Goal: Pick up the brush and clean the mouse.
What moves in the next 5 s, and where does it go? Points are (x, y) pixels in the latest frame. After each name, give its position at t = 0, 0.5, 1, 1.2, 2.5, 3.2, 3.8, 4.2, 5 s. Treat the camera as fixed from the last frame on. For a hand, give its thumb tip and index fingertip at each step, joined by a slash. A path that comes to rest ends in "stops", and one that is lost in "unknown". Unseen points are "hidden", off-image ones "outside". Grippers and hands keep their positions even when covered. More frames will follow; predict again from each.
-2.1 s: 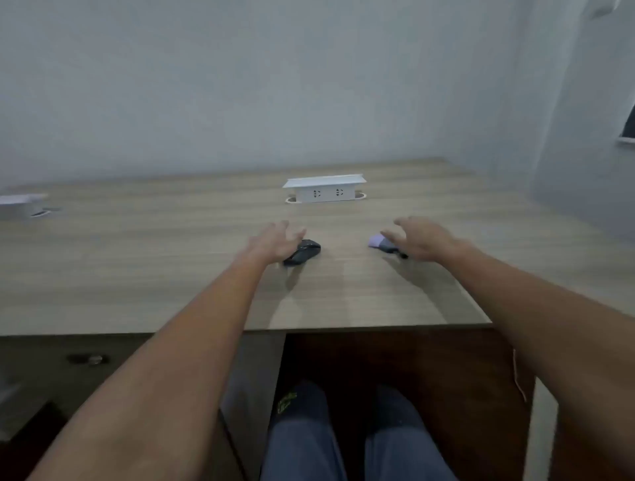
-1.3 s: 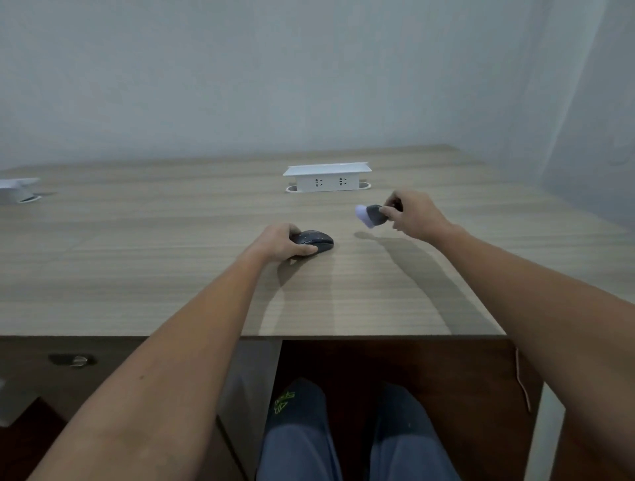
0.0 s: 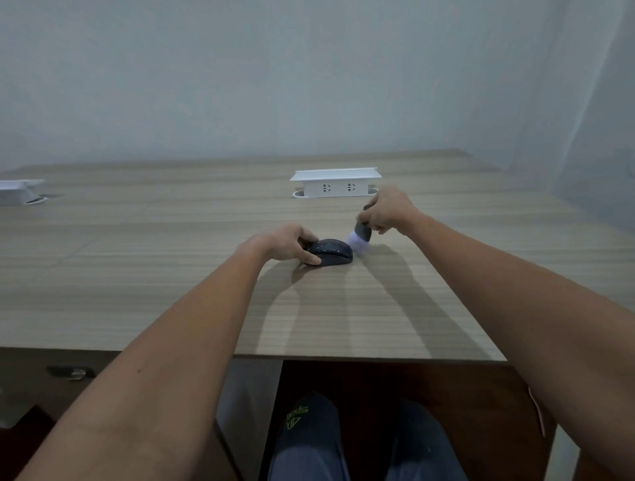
dark-handled brush with pale bristles: (363, 230) (346, 231) (347, 224) (356, 230) (353, 225) (346, 219) (345, 218) (346, 226) (348, 221)
left hand: (318, 264)/(321, 253) (321, 263)/(319, 255) (323, 263)/(319, 255) (324, 262)/(319, 254) (325, 255)/(324, 252) (324, 253)/(324, 251) (320, 254)/(322, 250) (317, 254)/(319, 248) (323, 245)/(315, 238)
right hand: (359, 218)/(364, 222) (351, 220)/(355, 224) (349, 214)/(354, 220) (355, 219)/(362, 226) (354, 215)/(361, 223) (348, 211)/(355, 216) (346, 210)/(352, 215) (347, 217)/(352, 220) (351, 215)/(358, 224)

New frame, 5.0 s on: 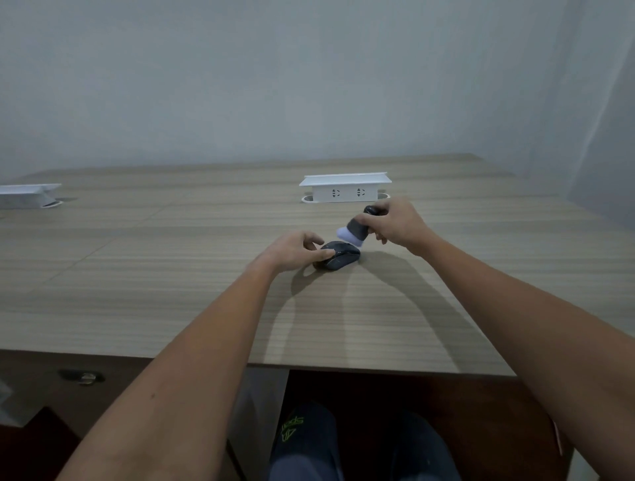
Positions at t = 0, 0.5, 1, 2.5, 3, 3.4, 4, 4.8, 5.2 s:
dark-handled brush with pale bristles: (358, 227) (372, 237) (372, 241) (363, 244) (350, 253) (353, 248) (350, 249) (361, 233) (364, 238)
left hand: (333, 251)/(325, 244) (334, 249)/(330, 242) (331, 247)/(326, 240) (330, 245)/(324, 240) (330, 245)/(325, 240) (331, 244)/(325, 239) (329, 245)/(324, 240) (330, 243)/(324, 238) (330, 238)/(327, 245)
right hand: (361, 222)/(369, 230) (374, 230)/(385, 239) (372, 237)/(380, 245) (364, 236)/(372, 246) (351, 242)/(358, 254) (358, 238)/(365, 250) (353, 238)/(361, 249) (366, 223)/(374, 235) (371, 229)/(376, 241)

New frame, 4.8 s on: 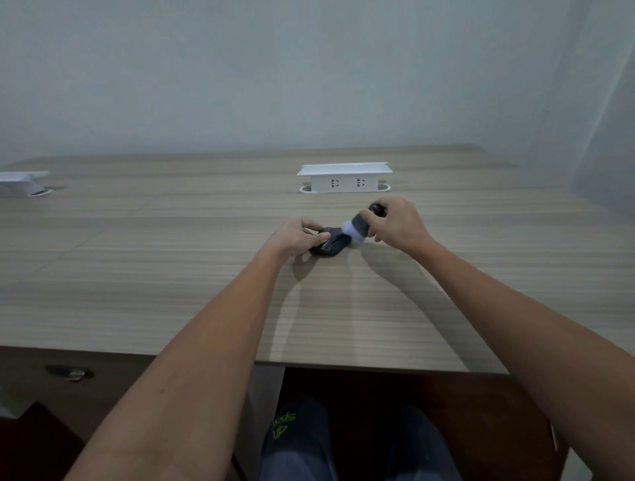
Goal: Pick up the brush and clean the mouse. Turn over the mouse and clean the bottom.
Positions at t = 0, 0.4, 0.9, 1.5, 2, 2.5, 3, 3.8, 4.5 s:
black computer mouse: (330, 241) (333, 245) (338, 248) (342, 250) (345, 253) (344, 252) (342, 252) (345, 248) (345, 246)
dark-handled brush with pale bristles: (361, 224) (364, 229) (360, 217) (367, 229) (354, 227) (380, 230) (359, 234) (380, 229) (374, 219)
left hand: (328, 235)/(322, 229) (328, 229)/(326, 237) (324, 254)/(324, 229) (329, 261)/(337, 238) (334, 262)/(345, 240) (334, 263)/(342, 235) (337, 260)/(340, 237) (351, 262)/(332, 251) (348, 252)/(341, 234)
right hand: (366, 214)/(374, 226) (371, 220)/(376, 233) (370, 204)/(376, 216) (370, 216)/(371, 226) (358, 213)/(359, 222) (381, 218)/(380, 228) (360, 224)/(357, 228) (381, 220)/(377, 227) (378, 212)/(375, 218)

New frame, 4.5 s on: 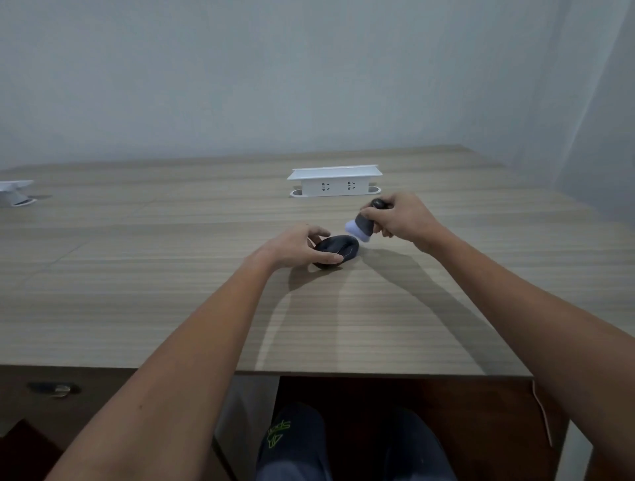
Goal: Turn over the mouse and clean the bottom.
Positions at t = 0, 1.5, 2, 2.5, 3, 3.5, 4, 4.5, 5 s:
dark-handled brush with pale bristles: (365, 222) (364, 234) (368, 238) (351, 246) (370, 236) (346, 248) (369, 231) (359, 228) (361, 230)
left hand: (340, 256)/(332, 238) (328, 241)/(332, 232) stops
right hand: (368, 215)/(366, 221) (368, 227)/(362, 230) (369, 233)/(365, 236) (356, 237)/(352, 241) (369, 229)/(365, 230) (351, 241)/(347, 244) (369, 223)/(366, 227) (366, 221)/(368, 230) (369, 224)/(367, 233)

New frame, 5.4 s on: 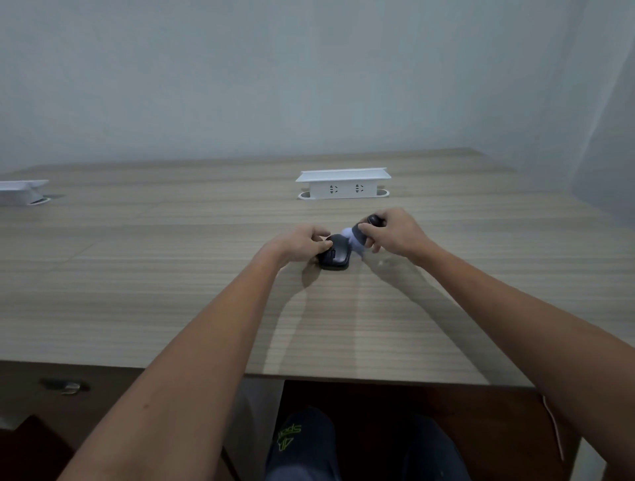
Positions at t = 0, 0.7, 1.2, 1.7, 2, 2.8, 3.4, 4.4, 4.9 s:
dark-handled brush with pale bristles: (361, 233) (361, 247) (357, 246) (380, 242) (377, 239) (366, 249) (366, 237) (351, 250) (369, 245)
left hand: (329, 243)/(329, 237) (331, 241)/(334, 236) (339, 239)/(332, 233) (338, 239)/(342, 234) (338, 239)/(342, 235) (335, 236)/(340, 234) (331, 239)/(330, 240) (332, 238)/(326, 243) (332, 238)/(324, 242)
right hand: (368, 229)/(363, 235) (363, 242)/(359, 243) (359, 242)/(357, 241) (378, 237)/(375, 238) (374, 237)/(374, 238) (366, 243)/(363, 244) (369, 233)/(365, 234) (356, 247)/(351, 247) (367, 238)/(364, 237)

